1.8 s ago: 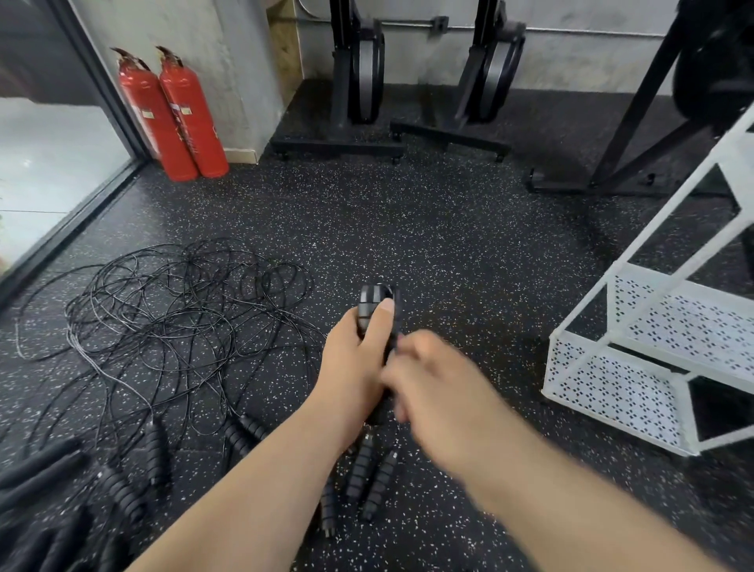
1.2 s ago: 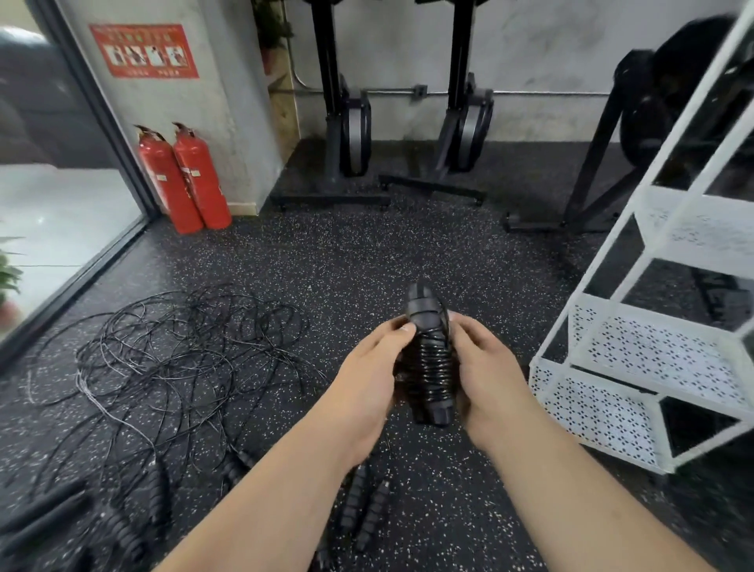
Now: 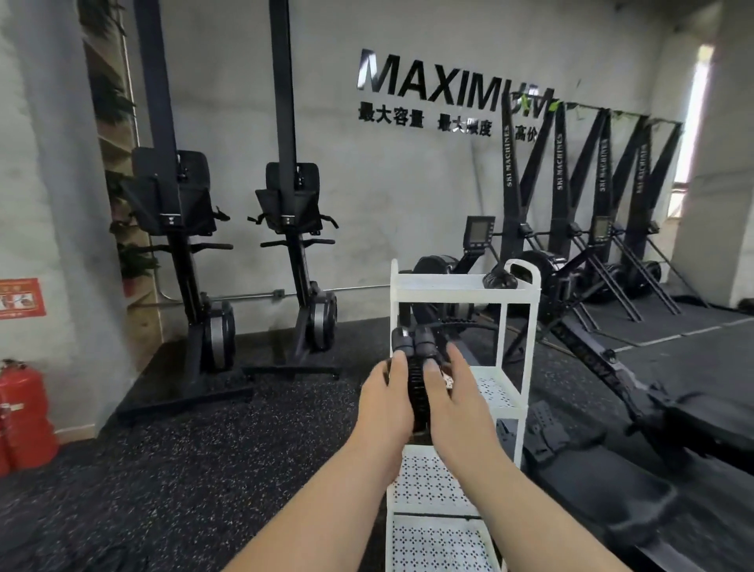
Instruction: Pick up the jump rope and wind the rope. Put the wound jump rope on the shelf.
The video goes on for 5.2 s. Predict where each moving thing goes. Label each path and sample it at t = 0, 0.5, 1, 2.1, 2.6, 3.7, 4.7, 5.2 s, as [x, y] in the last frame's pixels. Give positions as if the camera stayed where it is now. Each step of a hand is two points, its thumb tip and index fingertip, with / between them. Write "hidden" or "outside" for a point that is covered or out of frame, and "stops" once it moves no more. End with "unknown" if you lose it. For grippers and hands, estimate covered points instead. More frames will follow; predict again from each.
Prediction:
black jump rope with foam handles: [417, 375] [464, 281] [466, 267] [474, 281] [474, 281] hidden hidden hidden
left hand: [401, 348]/[408, 361] [441, 281]/[446, 284] [431, 317]/[431, 278] [381, 355]/[372, 300] [244, 529]/[234, 449] outside outside outside
right hand: [429, 359]/[445, 336] [458, 304]/[481, 263] [464, 274]/[472, 263] [406, 297]/[416, 287] [263, 470]/[281, 437] outside outside outside

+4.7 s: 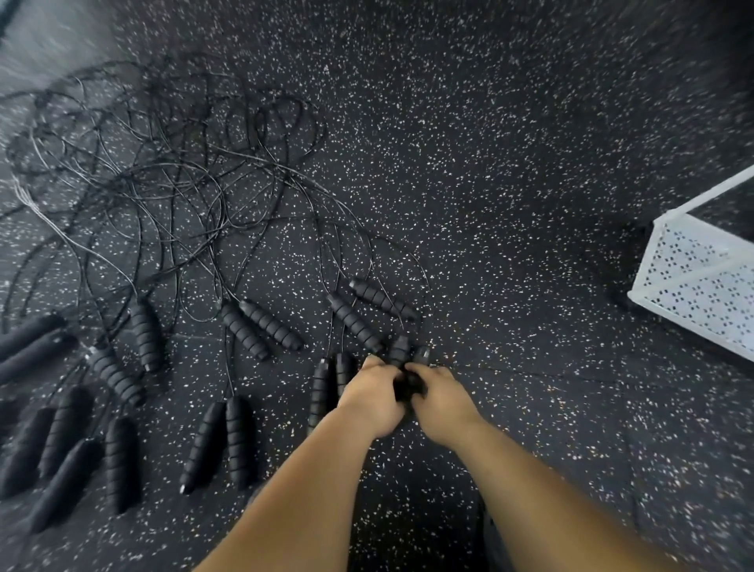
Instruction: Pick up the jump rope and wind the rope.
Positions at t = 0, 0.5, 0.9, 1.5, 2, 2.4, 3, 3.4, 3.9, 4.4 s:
black jump rope with foam handles: [408, 373] [429, 329] hidden hidden [500, 252] [486, 223] [489, 314] [476, 392] [311, 194] [422, 322]
left hand: [396, 404]/[400, 384] [410, 345]/[400, 307] unknown
right hand: [418, 394]/[409, 364] [445, 337]/[434, 290] unknown

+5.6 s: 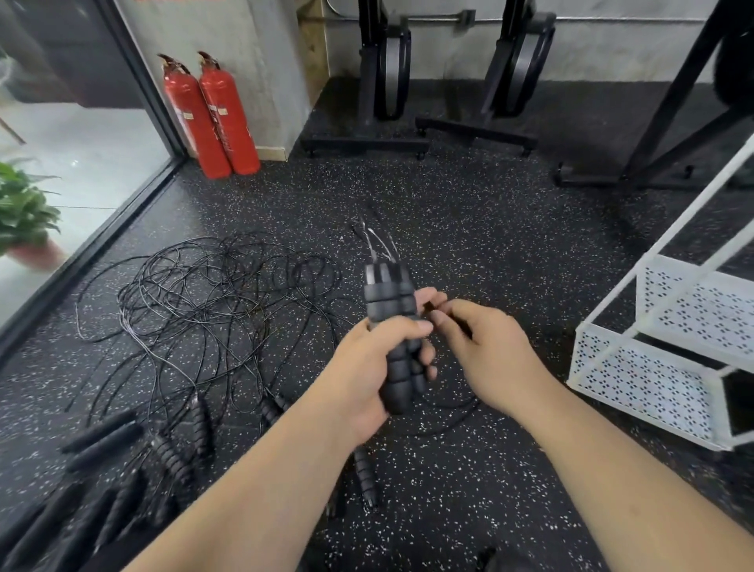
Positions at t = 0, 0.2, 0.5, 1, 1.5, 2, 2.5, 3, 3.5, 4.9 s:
black jump rope with foam handles: [396, 336] [313, 276] [357, 313] [311, 286] [378, 321] [414, 349] [367, 318] [326, 303] [340, 306] [376, 299]
left hand: [433, 330]/[446, 297] [352, 266]/[363, 227] [395, 307]/[408, 267] [350, 273]/[359, 244] [415, 313]/[422, 284] [450, 346]/[453, 313] [404, 310]/[406, 280] [359, 290]/[359, 272] [375, 295]/[378, 279] [416, 305]/[402, 299]
right hand: [436, 316]/[435, 336] [459, 292]/[452, 313] [453, 294]/[445, 312] [458, 303]/[459, 327] [442, 323]/[449, 344] [439, 323]/[429, 331] [447, 317]/[449, 340] [456, 322]/[452, 343] [443, 339]/[452, 357] [465, 285]/[445, 291]

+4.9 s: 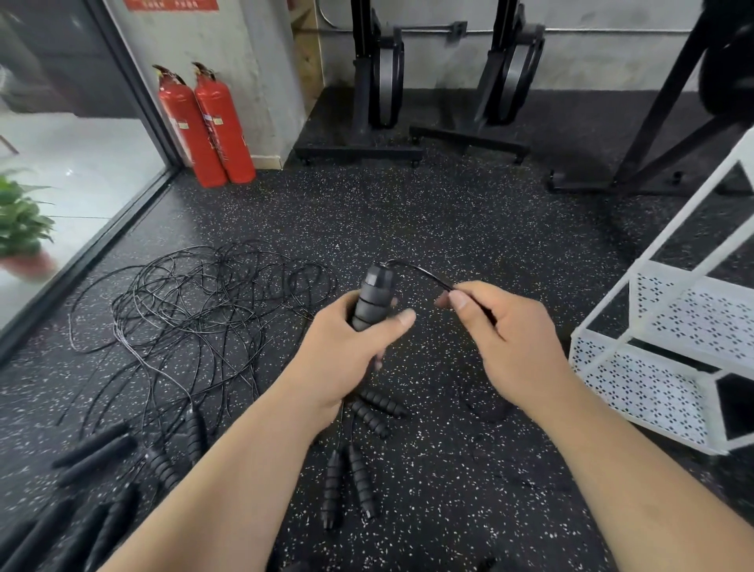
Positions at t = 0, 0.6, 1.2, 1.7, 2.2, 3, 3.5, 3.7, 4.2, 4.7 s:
black jump rope with foam handles: [371, 309] [366, 342] [353, 333] [377, 328] [419, 374] [365, 337] [370, 365] [412, 399] [459, 400] [380, 344]
left hand: [411, 314]/[397, 308] [393, 305]/[393, 319] [356, 300]/[365, 306] [370, 280]/[407, 312] [408, 398]/[410, 312] [372, 356]/[348, 342] [363, 383]/[340, 363] [398, 412]/[387, 379] [475, 438]/[443, 384] [391, 363]/[362, 351]
right hand: [460, 294]/[439, 301] [399, 347]/[390, 318] [377, 362]/[391, 322] [398, 341]/[393, 318] [427, 349]/[420, 368] [429, 347]/[415, 339] [411, 402]/[420, 406] [417, 363]/[414, 368] [457, 344]/[466, 358] [416, 381]/[414, 404]

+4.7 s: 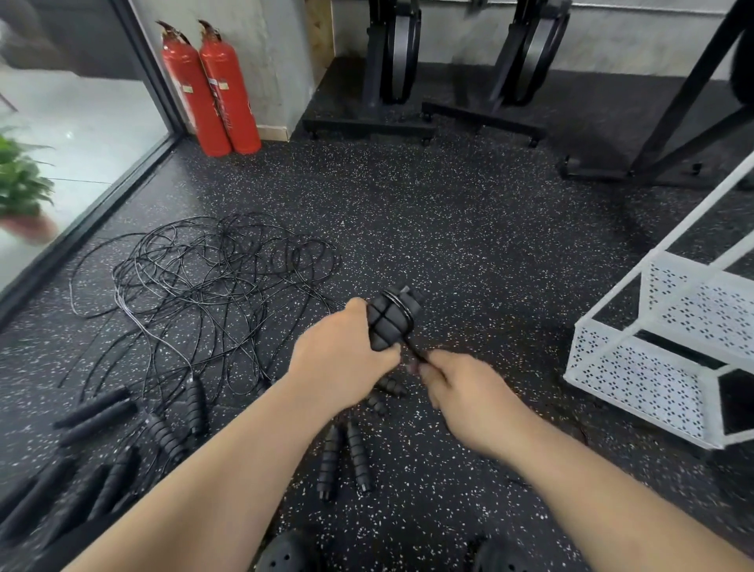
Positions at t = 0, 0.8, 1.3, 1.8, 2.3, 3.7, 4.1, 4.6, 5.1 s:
black jump rope with foam handles: [386, 321] [448, 399] [439, 337] [380, 346] [449, 413] [439, 394] [471, 385] [393, 315] [425, 386]
left hand: [398, 341]/[368, 327] [445, 428]/[433, 372] [444, 377]/[430, 323] [379, 371]/[360, 345] [431, 434]/[429, 398] [411, 408]/[425, 370] [442, 424]/[455, 358] [401, 348]/[373, 304] [406, 414]/[414, 364]
right hand: [422, 359]/[418, 383] [455, 369]/[454, 359] [460, 333]/[452, 359] [408, 371]/[419, 377] [449, 381]/[452, 371] [439, 367]/[454, 362] [469, 331]/[470, 350] [417, 363]/[422, 392] [431, 368]/[438, 362]

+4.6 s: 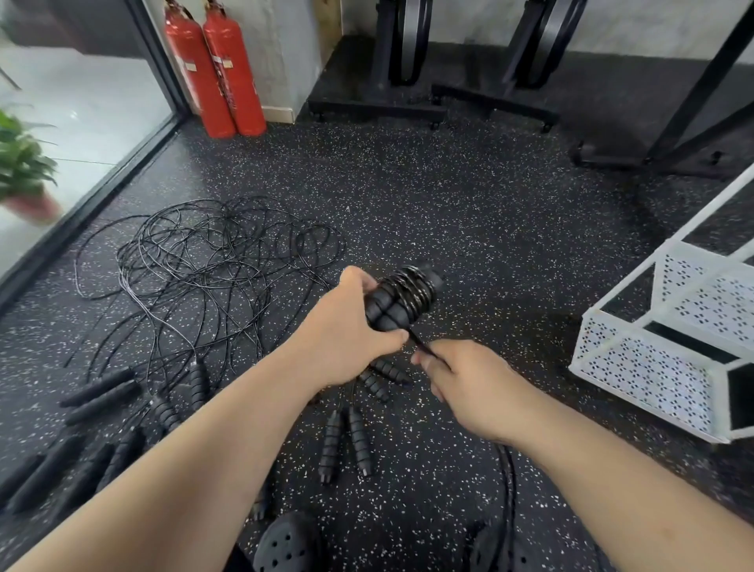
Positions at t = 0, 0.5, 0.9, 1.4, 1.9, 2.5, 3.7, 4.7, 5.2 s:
black jump rope with foam handles: [398, 301] [430, 374] [473, 392] [428, 303] [410, 349] [451, 394] [476, 374] [407, 310] [426, 364]
left hand: [406, 335]/[378, 289] [409, 401]/[419, 351] [440, 427]/[455, 361] [431, 341]/[403, 299] [415, 389]/[397, 333] [437, 418]/[433, 372] [451, 405]/[453, 355] [419, 334]/[383, 300] [442, 407]/[419, 348]
right hand: [422, 351]/[426, 380] [436, 356]/[444, 350] [471, 341]/[466, 340] [440, 335]/[439, 363] [425, 355]/[435, 357] [450, 374]/[452, 362] [472, 330]/[467, 342] [423, 352]/[417, 355] [432, 378]/[447, 361]

